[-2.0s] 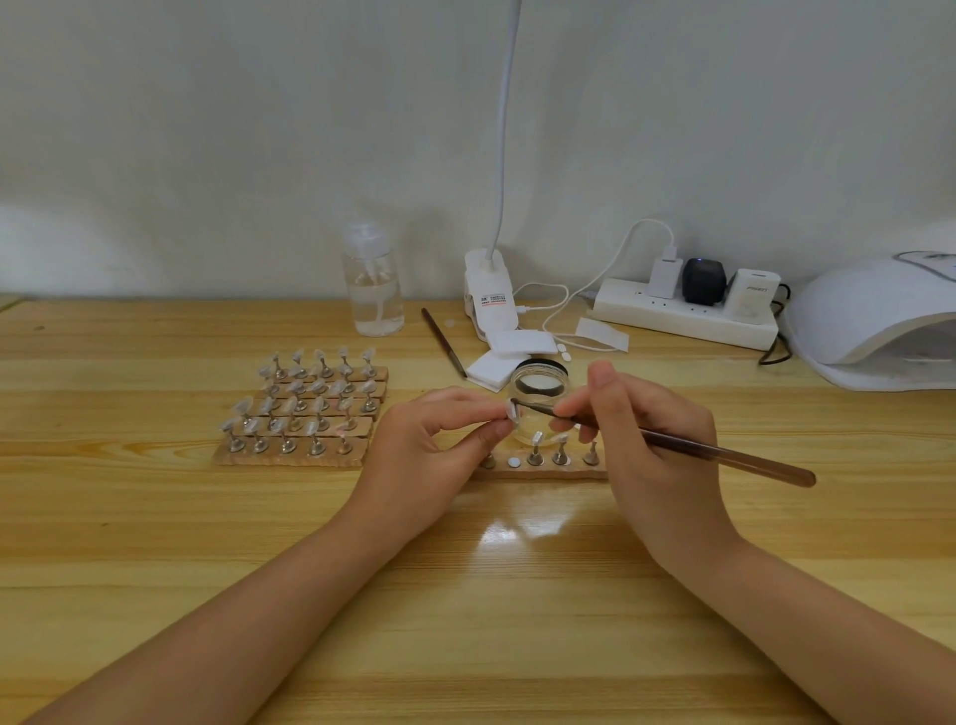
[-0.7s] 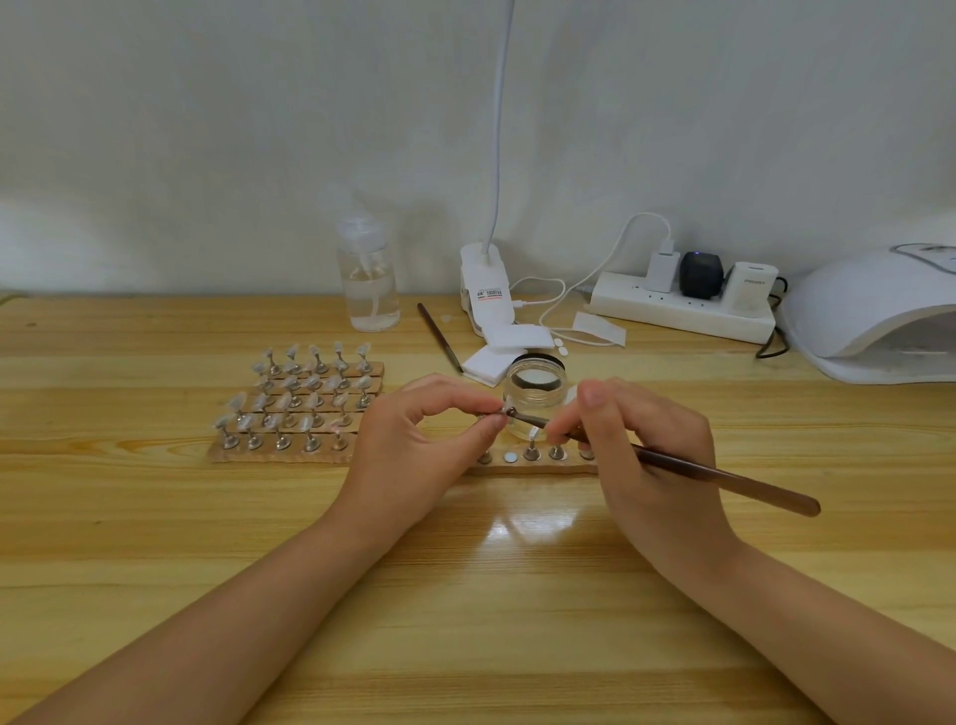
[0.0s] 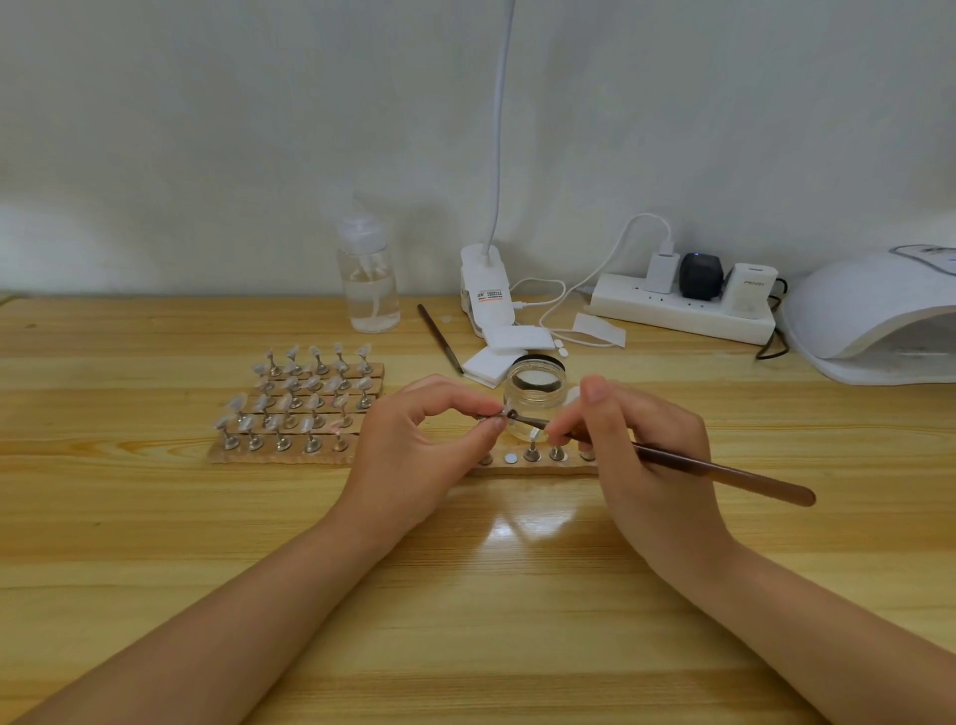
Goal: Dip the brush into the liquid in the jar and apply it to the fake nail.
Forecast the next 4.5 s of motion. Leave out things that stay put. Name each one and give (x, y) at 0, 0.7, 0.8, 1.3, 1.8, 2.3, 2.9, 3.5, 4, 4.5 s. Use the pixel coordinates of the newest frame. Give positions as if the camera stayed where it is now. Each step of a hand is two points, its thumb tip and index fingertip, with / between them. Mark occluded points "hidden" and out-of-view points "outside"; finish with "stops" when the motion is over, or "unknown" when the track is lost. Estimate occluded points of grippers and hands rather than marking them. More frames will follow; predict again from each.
brown-handled nail brush: (663, 457) (670, 453) (668, 449) (666, 448) (656, 445) (670, 447) (683, 448) (672, 434) (682, 425) (681, 440)
left hand: (504, 422)/(514, 411) (507, 420)/(523, 405) (506, 420)/(522, 406) (501, 423)/(517, 407) (498, 423)/(520, 410) (501, 418)/(519, 406) (502, 418)/(521, 403) (504, 424)/(525, 410) (521, 425)/(525, 387) (518, 423)/(527, 393)
right hand: (587, 381)/(547, 428) (607, 372)/(554, 419) (605, 370)/(553, 412) (597, 371)/(548, 422) (587, 365)/(541, 408) (600, 365)/(555, 413) (601, 373)/(557, 438) (603, 357)/(551, 416) (619, 342)/(565, 402) (610, 361)/(557, 434)

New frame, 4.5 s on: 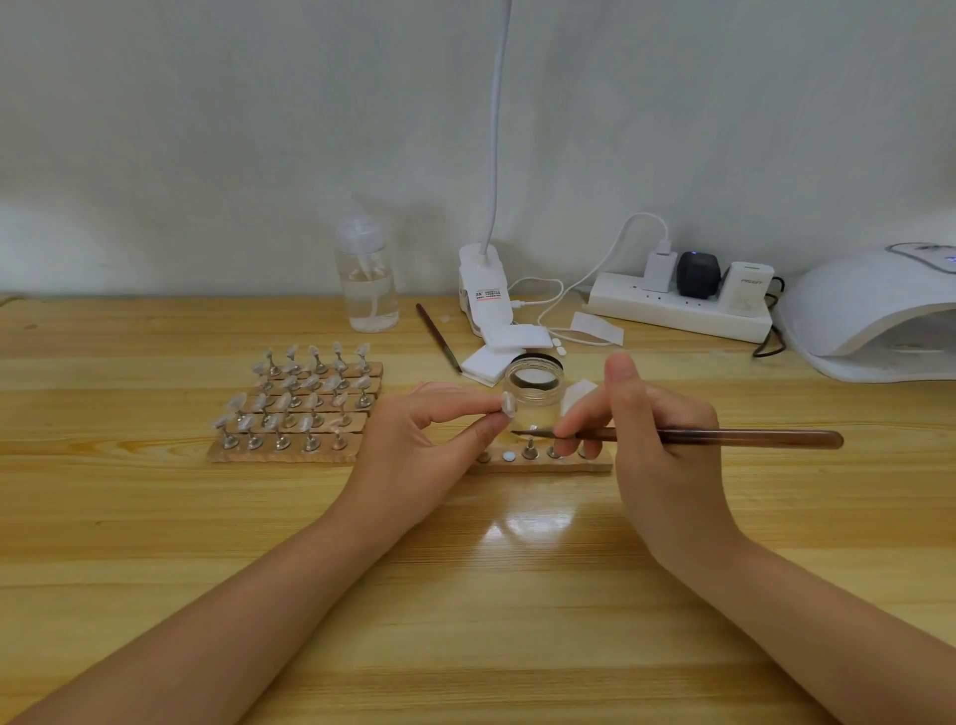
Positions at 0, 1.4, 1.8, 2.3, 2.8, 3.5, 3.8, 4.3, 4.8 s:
brown-handled nail brush: (677, 437) (660, 445) (687, 447) (665, 445) (667, 429) (678, 430) (664, 435) (688, 443) (660, 448)
right hand: (606, 358)/(554, 431) (594, 365)/(542, 413) (615, 364)/(558, 430) (588, 367)/(543, 425) (594, 354)/(548, 400) (621, 349)/(557, 403) (598, 359)/(542, 413) (619, 362)/(564, 412) (589, 372)/(539, 412)

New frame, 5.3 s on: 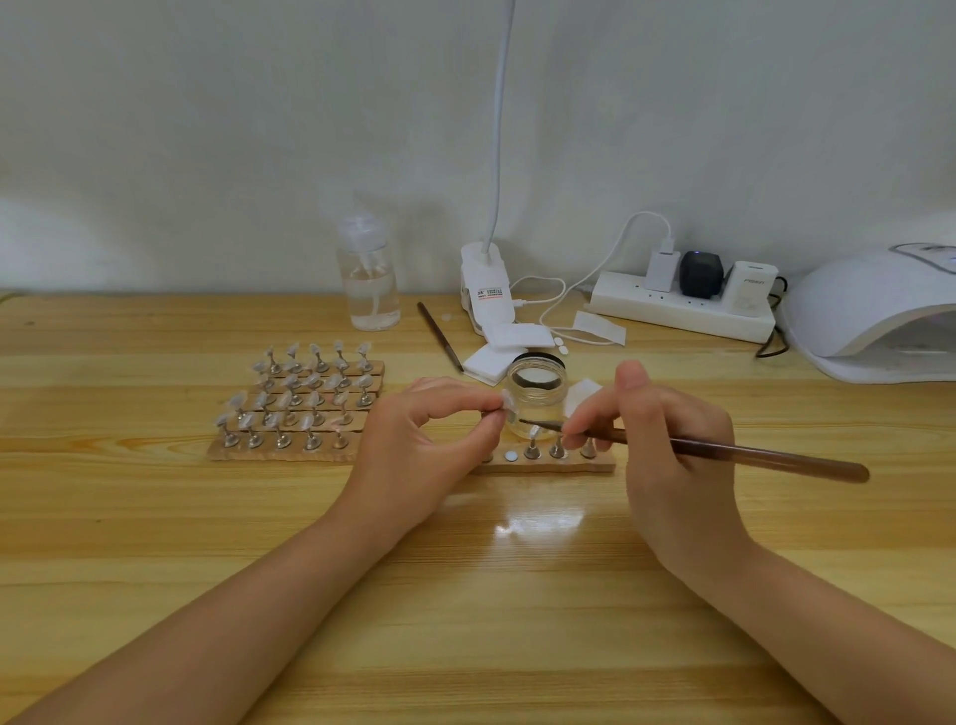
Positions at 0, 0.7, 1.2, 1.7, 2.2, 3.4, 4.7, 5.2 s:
brown-handled nail brush: (693, 447) (685, 451) (664, 449) (672, 447) (686, 445) (675, 441) (701, 417) (700, 419)
fake nail on small metal stand: (508, 407) (507, 407) (510, 412) (511, 411) (511, 409) (506, 411) (516, 440) (515, 439)
left hand: (499, 417)/(521, 402) (499, 419)/(518, 404) (503, 421)/(521, 407) (504, 422)/(526, 407) (508, 420)/(525, 400) (516, 421)/(523, 391) (525, 445)/(523, 434) (525, 444)/(519, 414)
right hand: (623, 365)/(564, 429) (610, 369)/(561, 433) (597, 367)/(548, 413) (606, 362)/(552, 411) (618, 365)/(560, 429) (616, 360)/(552, 414) (663, 347)/(597, 402) (658, 350)/(594, 405)

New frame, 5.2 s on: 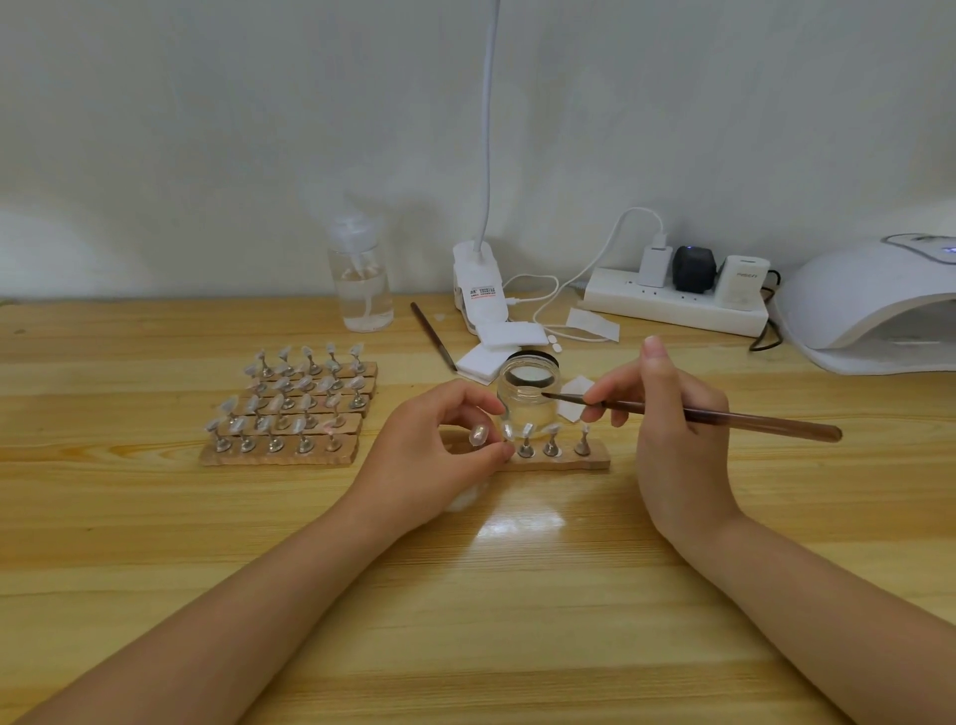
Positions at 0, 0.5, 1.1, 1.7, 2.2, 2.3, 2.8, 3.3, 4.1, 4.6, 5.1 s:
brown-handled nail brush: (692, 414) (688, 414) (689, 415) (688, 415) (689, 410) (690, 406) (619, 299) (591, 300) (658, 301) (667, 350) (671, 412)
fake nail on small metal stand: (506, 438) (503, 438) (495, 444) (493, 455) stops
fake nail on small metal stand: (526, 442) (526, 442) (526, 442) (517, 445) (502, 414) (505, 413) (503, 398) stops
left hand: (519, 443)/(512, 413) (518, 447)/(515, 412) (520, 464)/(516, 420) (528, 453)/(529, 441) (517, 413)/(516, 410) (518, 412)/(518, 407) (516, 406)/(524, 386) (521, 410)/(526, 387) (512, 410)/(520, 394) stops
right hand: (649, 346)/(587, 403) (641, 347)/(585, 402) (645, 347)/(586, 405) (635, 342)/(583, 404) (617, 344)/(580, 384) (617, 341)/(585, 374) (532, 287)/(578, 321) (510, 297)/(559, 329) (588, 273)/(627, 320) (614, 289)/(593, 337) (582, 339)/(556, 371)

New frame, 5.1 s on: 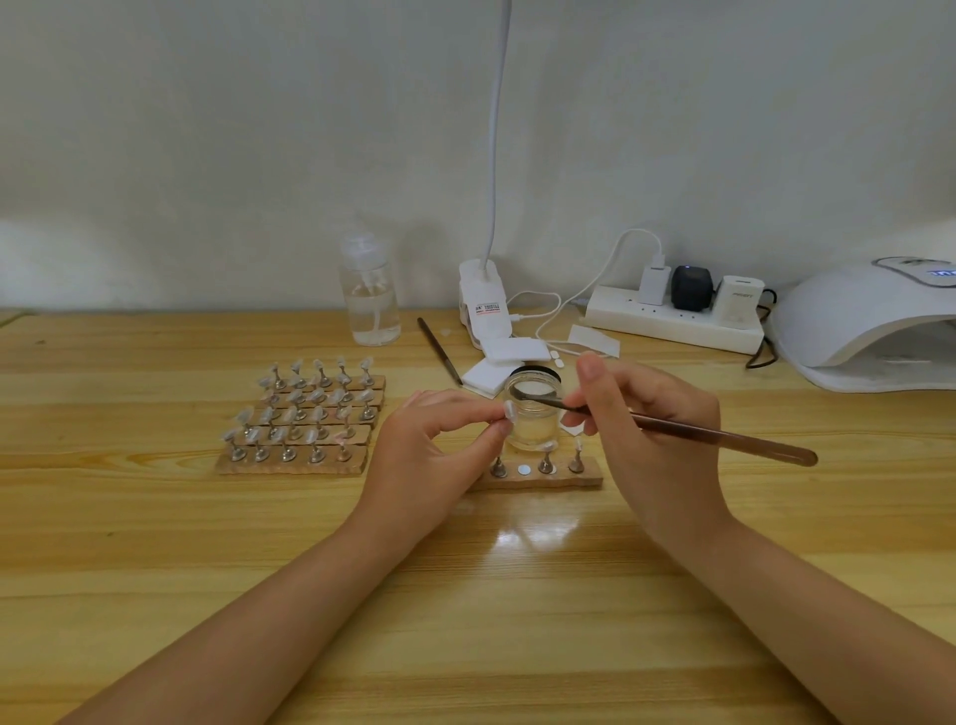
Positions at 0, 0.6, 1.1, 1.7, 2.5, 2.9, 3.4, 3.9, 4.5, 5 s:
brown-handled nail brush: (666, 428) (650, 439) (658, 437) (653, 433) (658, 430) (663, 428) (656, 426) (680, 422) (657, 426) (680, 422)
right hand: (583, 358)/(559, 387) (567, 370)/(543, 408) (580, 367)/(550, 410) (576, 365)/(549, 409) (584, 357)/(551, 405) (592, 357)/(558, 420) (587, 357)/(551, 406) (615, 348)/(572, 419) (601, 354)/(555, 412) (635, 350)/(580, 408)

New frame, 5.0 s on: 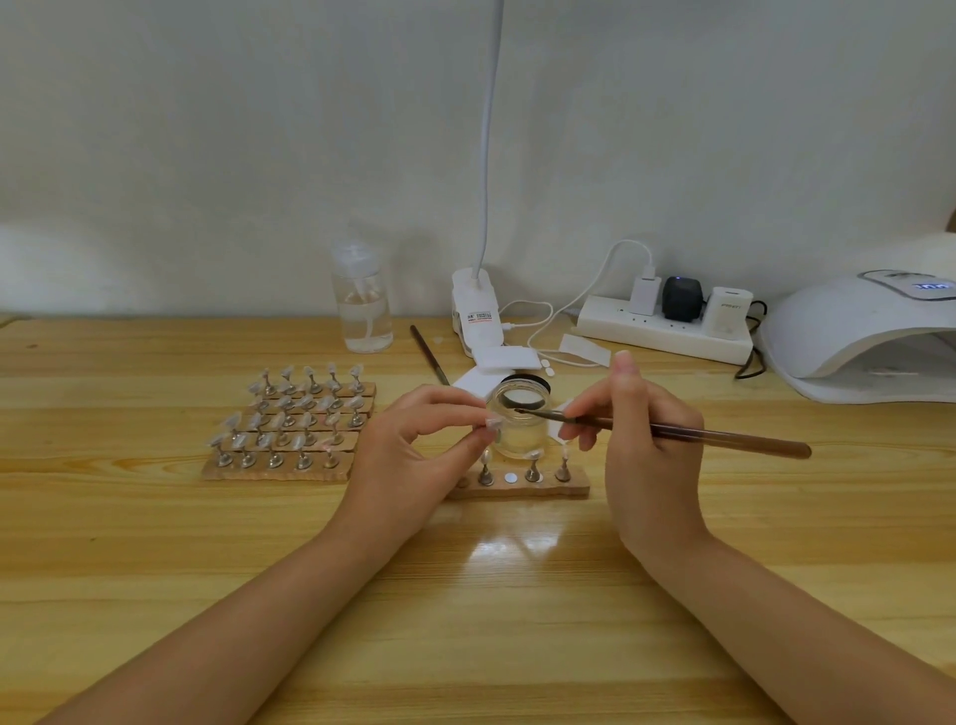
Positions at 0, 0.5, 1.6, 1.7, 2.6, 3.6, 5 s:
brown-handled nail brush: (662, 431) (622, 454) (633, 463) (624, 458) (619, 445) (628, 448) (620, 450)
right hand: (618, 359)/(563, 416) (565, 381)/(527, 421) (575, 390)/(530, 441) (574, 384)/(530, 428) (553, 372)/(524, 422) (560, 369)/(532, 440) (564, 374)/(520, 426)

